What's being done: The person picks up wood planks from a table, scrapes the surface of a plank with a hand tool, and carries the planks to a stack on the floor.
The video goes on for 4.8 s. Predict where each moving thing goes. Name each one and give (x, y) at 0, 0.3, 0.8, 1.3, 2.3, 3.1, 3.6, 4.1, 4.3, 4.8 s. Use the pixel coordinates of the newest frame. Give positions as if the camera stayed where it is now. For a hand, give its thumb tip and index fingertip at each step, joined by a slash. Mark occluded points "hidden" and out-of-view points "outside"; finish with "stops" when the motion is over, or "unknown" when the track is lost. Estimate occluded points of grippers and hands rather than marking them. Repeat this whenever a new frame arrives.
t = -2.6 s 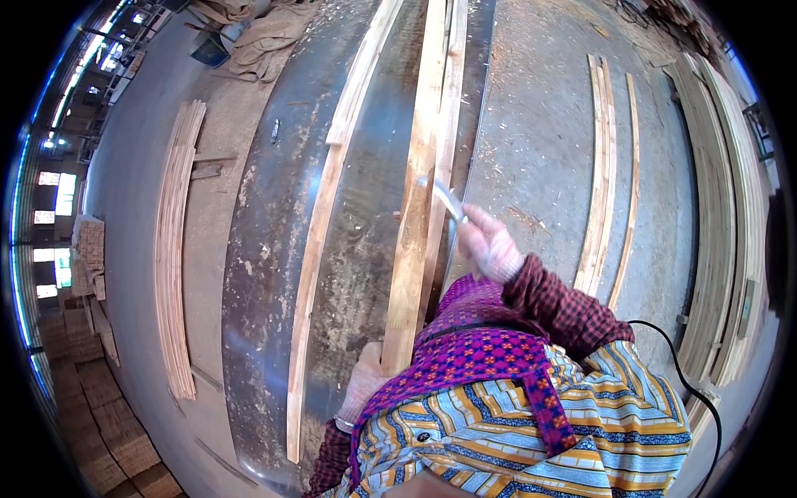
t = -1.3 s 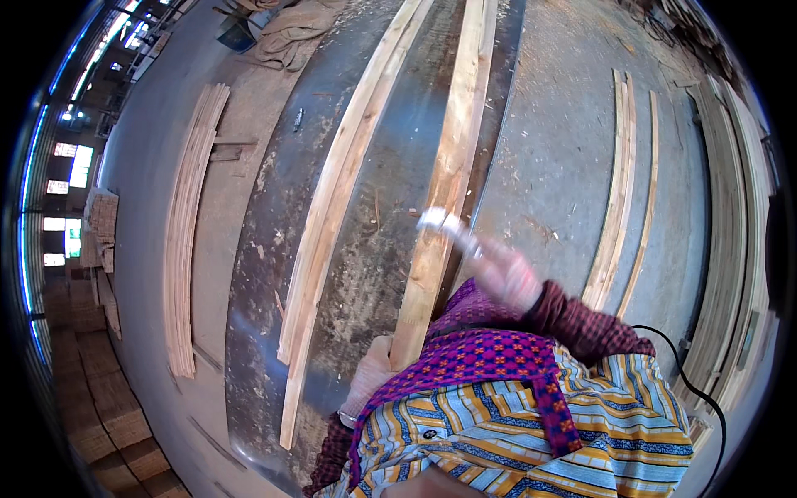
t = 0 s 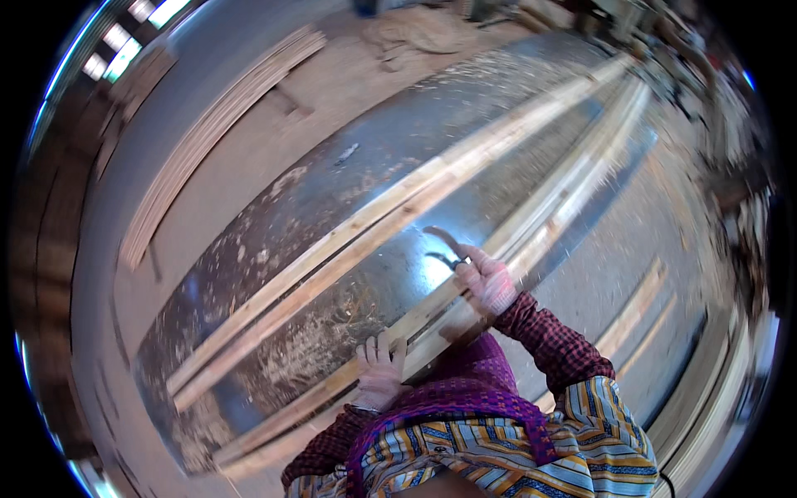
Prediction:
curved scraping knife: (451, 243) (393, 166) stops
long wood plank: (438, 300) (410, 331) (421, 308) (509, 226) hidden hidden hidden hidden hidden hidden
bundle of wood planks: (451, 326) (451, 326) (451, 326) (527, 248) (519, 232) (496, 255) (421, 313) (425, 303) (428, 305) (433, 298)
long wood plank: hidden hidden hidden hidden hidden (435, 191) (373, 267) (376, 284) (361, 302) (422, 270)
left hand: (407, 368)/(399, 339) (416, 378)/(404, 357) (424, 363)/(409, 339) (387, 362)/(379, 363) (403, 345)/(383, 320) (420, 335)/(400, 303) (429, 328)/(405, 310) (432, 323)/(406, 306) stops
right hand: (460, 267)/(459, 247) (407, 176)/(402, 165) (474, 269)/(459, 256) (469, 282)/(446, 269) (457, 284)/(461, 279) (513, 261)/(492, 226) (420, 241)/(407, 225) (403, 286)/(384, 261) (379, 297)/(378, 282) (513, 210)/(513, 204)

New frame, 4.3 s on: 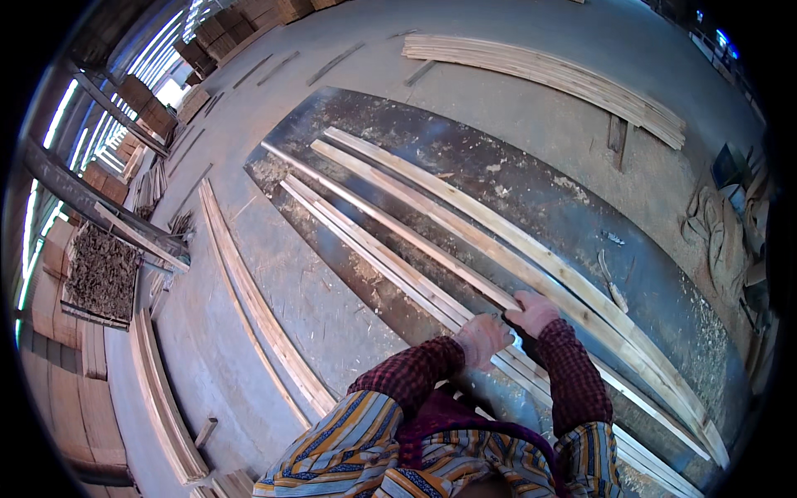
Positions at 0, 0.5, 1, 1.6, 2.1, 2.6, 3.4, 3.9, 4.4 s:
bundle of wood planks: (508, 359) (523, 366) (567, 393) (525, 359) (536, 373) (601, 437) (607, 434) (517, 355) (507, 361)
long wood plank: (498, 296) (532, 341) hidden hidden hidden hidden hidden hidden hidden
long wood plank: hidden hidden (594, 300) (566, 269) (567, 307) (617, 407) hidden hidden hidden
long wood plank: hidden hidden (540, 297) (540, 297) (540, 297) (540, 297) (540, 297) (537, 294) (520, 324)
left hand: (491, 369)/(502, 338) (494, 372)/(501, 340) (483, 370)/(510, 330) (495, 374)/(510, 335) (494, 368)/(505, 337) (480, 361)/(504, 322) (487, 373)/(514, 333) (492, 376)/(515, 337) (494, 378)/(521, 333)
right hand: (508, 313)/(519, 307) (599, 408)/(604, 406) (610, 407)/(617, 413) (620, 318)/(628, 317) (586, 339)/(597, 346) (575, 381)/(585, 371) (602, 345)/(617, 331) (595, 312)/(604, 305) (595, 396)/(597, 384)

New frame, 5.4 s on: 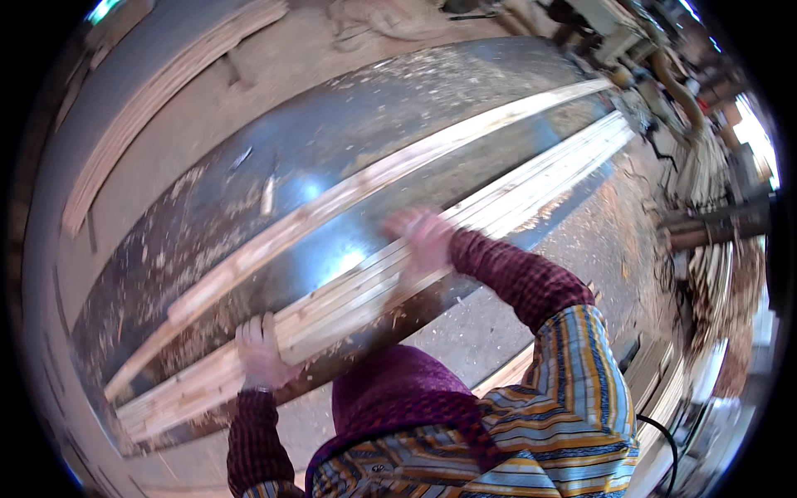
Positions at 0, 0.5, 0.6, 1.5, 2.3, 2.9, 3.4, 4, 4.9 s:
bundle of wood planks: (380, 280) (400, 282) (402, 296) (376, 317) (347, 353) (313, 426) outside outside outside
long wood plank: (336, 205) (336, 205) (336, 205) (336, 205) (293, 325) (181, 418) stops
left hand: (304, 361)/(270, 315) (301, 361)/(265, 330) (302, 370)/(243, 359) (272, 360)/(286, 352) (307, 385)/(306, 365) (290, 436)/(286, 414) outside/(290, 497) outside outside
right hand: (404, 275)/(384, 224) (410, 296)/(370, 270) (399, 295)/(374, 284) (390, 152)/(386, 132) (416, 275)/(405, 269) (383, 342)/(384, 335) (326, 455)/(328, 445) outside outside

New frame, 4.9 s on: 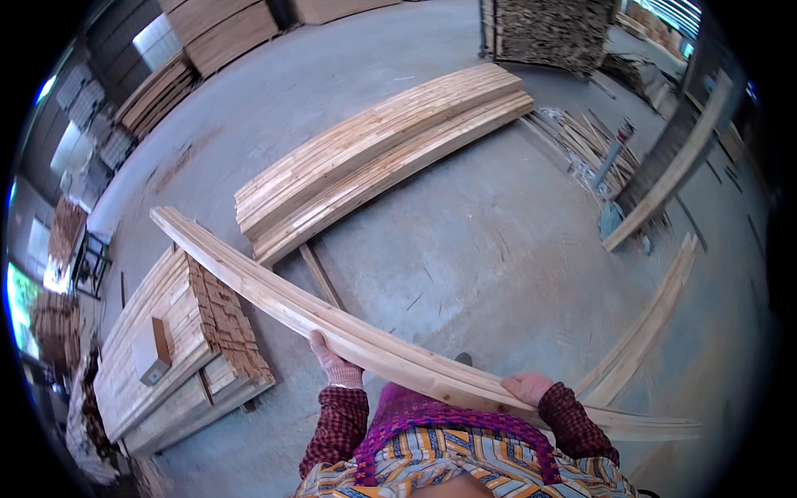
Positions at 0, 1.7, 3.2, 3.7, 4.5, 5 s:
bundle of wood planks: (411, 367) (419, 168) (361, 164) (361, 164) hidden hidden
left hand: (307, 329)/(324, 314) (398, 189)/(403, 199) (516, 236)/(520, 237) (474, 305)/(473, 303) (450, 459)/(454, 456) outside
right hand: (501, 382)/(505, 388) (464, 155)/(469, 159) (377, 158)/(382, 161) (296, 170)/(287, 164) outside unknown

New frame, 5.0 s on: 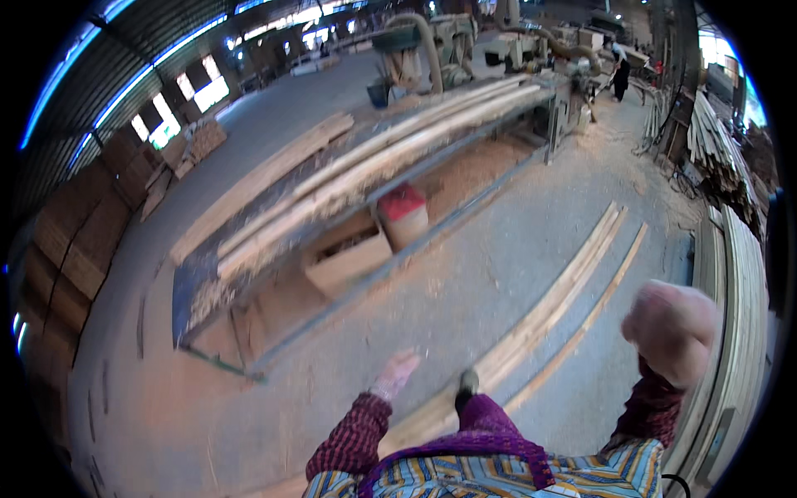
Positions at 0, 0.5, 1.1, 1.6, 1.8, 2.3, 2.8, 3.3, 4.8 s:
long wood plank: (374, 166) (374, 166) (411, 149) (425, 144) (415, 149) (404, 161) hidden hidden hidden
long wood plank: hidden hidden (402, 139) (402, 139) (402, 139) (388, 156) (398, 176) hidden hidden
bundle of wood planks: hidden hidden hidden hidden hidden hidden (404, 162) (406, 163) (439, 140)
left hand: (415, 355)/(415, 349) (382, 212)/(380, 215) (367, 183)/(366, 183) (384, 176)/(374, 170) (401, 169)/(390, 169) (403, 170)/(392, 170) (400, 164)/(390, 160) (406, 162)/(392, 164) (400, 169)/(386, 166)
right hand: (664, 295)/(654, 298) (447, 208)/(441, 204) (417, 156)/(413, 153) (427, 150)/(423, 151) (433, 141)/(429, 142) (408, 148)/(403, 147) (445, 134)/(444, 135) (412, 121)/(415, 124) (430, 128)/(426, 129)

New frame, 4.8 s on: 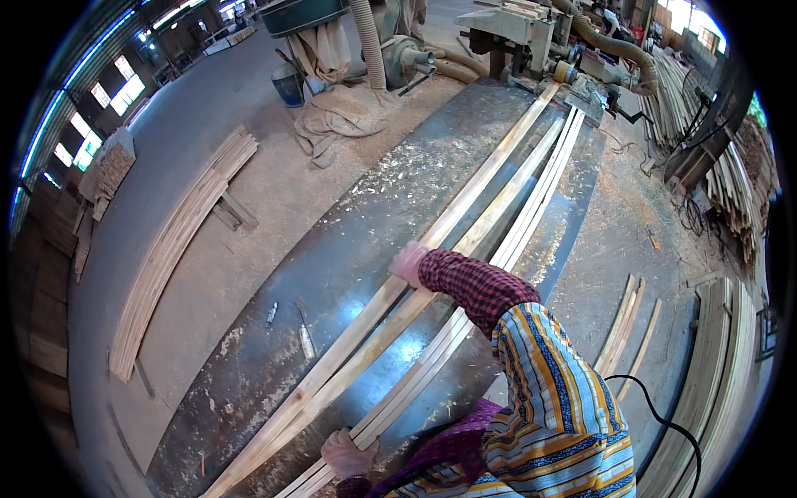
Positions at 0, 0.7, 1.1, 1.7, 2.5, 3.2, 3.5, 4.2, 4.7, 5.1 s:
bundle of wood planks: (442, 346) (424, 368) (407, 391) (388, 419) (433, 363) (432, 365) (432, 365) (435, 354) (441, 362) (386, 418)
long wood plank: (396, 286) (413, 330) hidden hidden hidden hidden hidden hidden hidden hidden
long wood plank: (408, 309) (408, 309) (408, 309) (338, 431) (413, 341) (429, 332) (424, 331) hidden hidden hidden
long wood plank: hidden hidden hidden (454, 247) (454, 247) (454, 247) (454, 247) (454, 247) (454, 247) (267, 430)
left hand: (376, 438)/(348, 431) (375, 439)/(344, 425) (382, 437)/(352, 422) (394, 433)/(356, 413) (380, 439)/(345, 418) (367, 426)/(345, 413) (345, 428)/(328, 410) (390, 437)/(344, 407) (396, 436)/(360, 415) (396, 439)/(360, 410)
right hand: (415, 278)/(404, 272) (395, 371)/(394, 358) (396, 372)/(407, 361) (408, 361)/(401, 345) (436, 346)/(422, 320) (380, 349)/(397, 333) (374, 356)/(388, 342) (424, 322)/(431, 317) (414, 326)/(418, 320) (365, 344)/(346, 322)

